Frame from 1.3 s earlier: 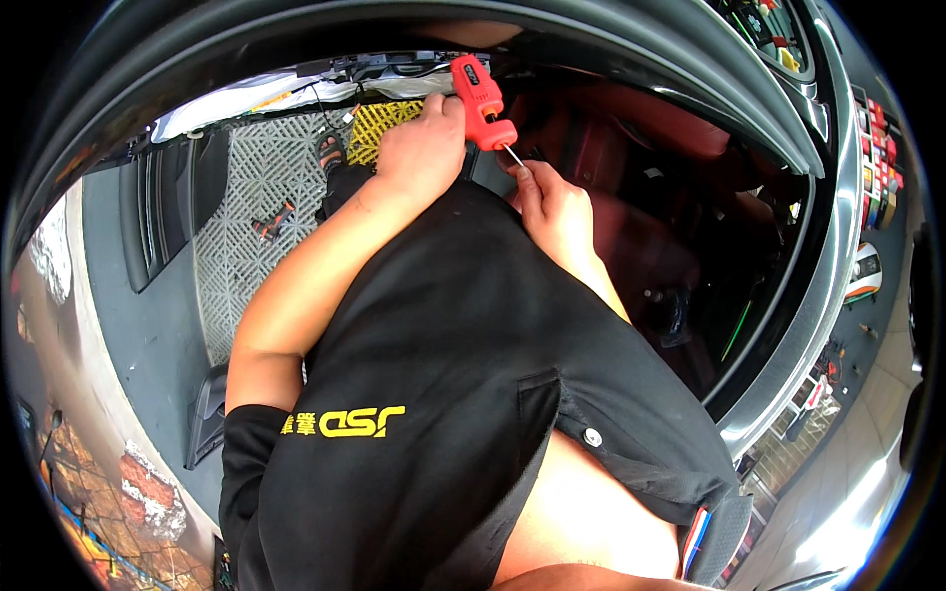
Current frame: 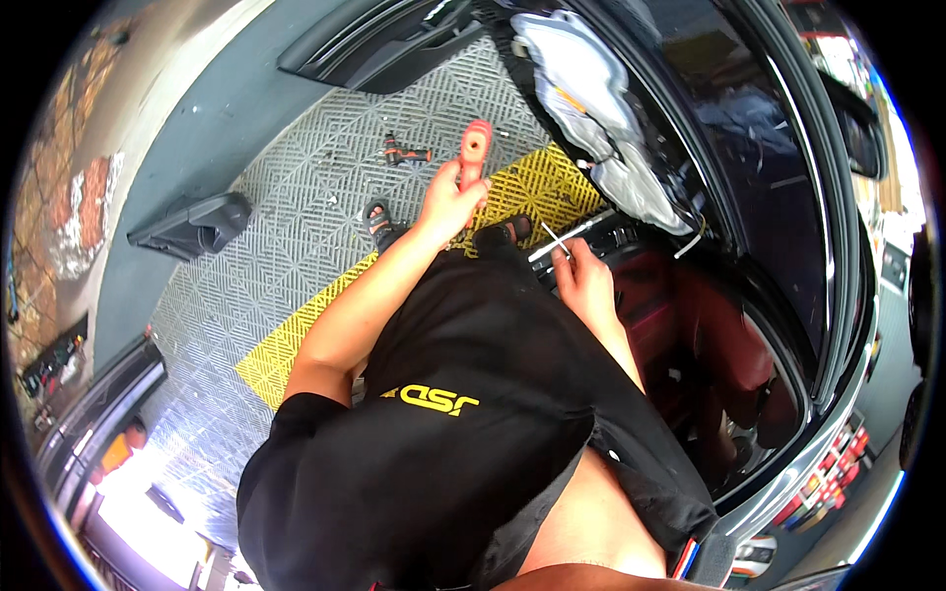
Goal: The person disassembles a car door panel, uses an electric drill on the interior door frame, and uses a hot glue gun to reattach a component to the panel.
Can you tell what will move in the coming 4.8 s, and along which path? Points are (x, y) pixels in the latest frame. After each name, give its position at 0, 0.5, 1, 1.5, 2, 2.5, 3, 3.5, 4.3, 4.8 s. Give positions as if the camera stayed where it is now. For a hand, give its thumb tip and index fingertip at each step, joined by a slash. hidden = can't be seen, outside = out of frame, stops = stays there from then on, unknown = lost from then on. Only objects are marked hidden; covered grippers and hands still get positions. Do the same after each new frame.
red hot glue gun: (475, 151) (314, 147) (264, 133) (281, 122) (300, 150) stops
thin metal screwdriver: (557, 241) (289, 194) (242, 142) (313, 155) (368, 168) hidden hidden hidden hidden hidden
left hand: (485, 183)/(480, 168) (276, 144)/(295, 145) (223, 125)/(245, 125) (262, 146)/(277, 154) (273, 145)/(274, 149) (284, 166)/(287, 163) (295, 180)/(297, 179) (264, 224)/(266, 224) (218, 266)/(219, 265) (144, 254)/(140, 241)
right hand: (558, 253)/(562, 252) (294, 204)/(290, 220) (242, 154)/(242, 161) (253, 100)/(249, 106) (361, 174)/(368, 184) (370, 263)/(379, 273) (407, 323)/(414, 315) (374, 170)/(384, 172) unknown

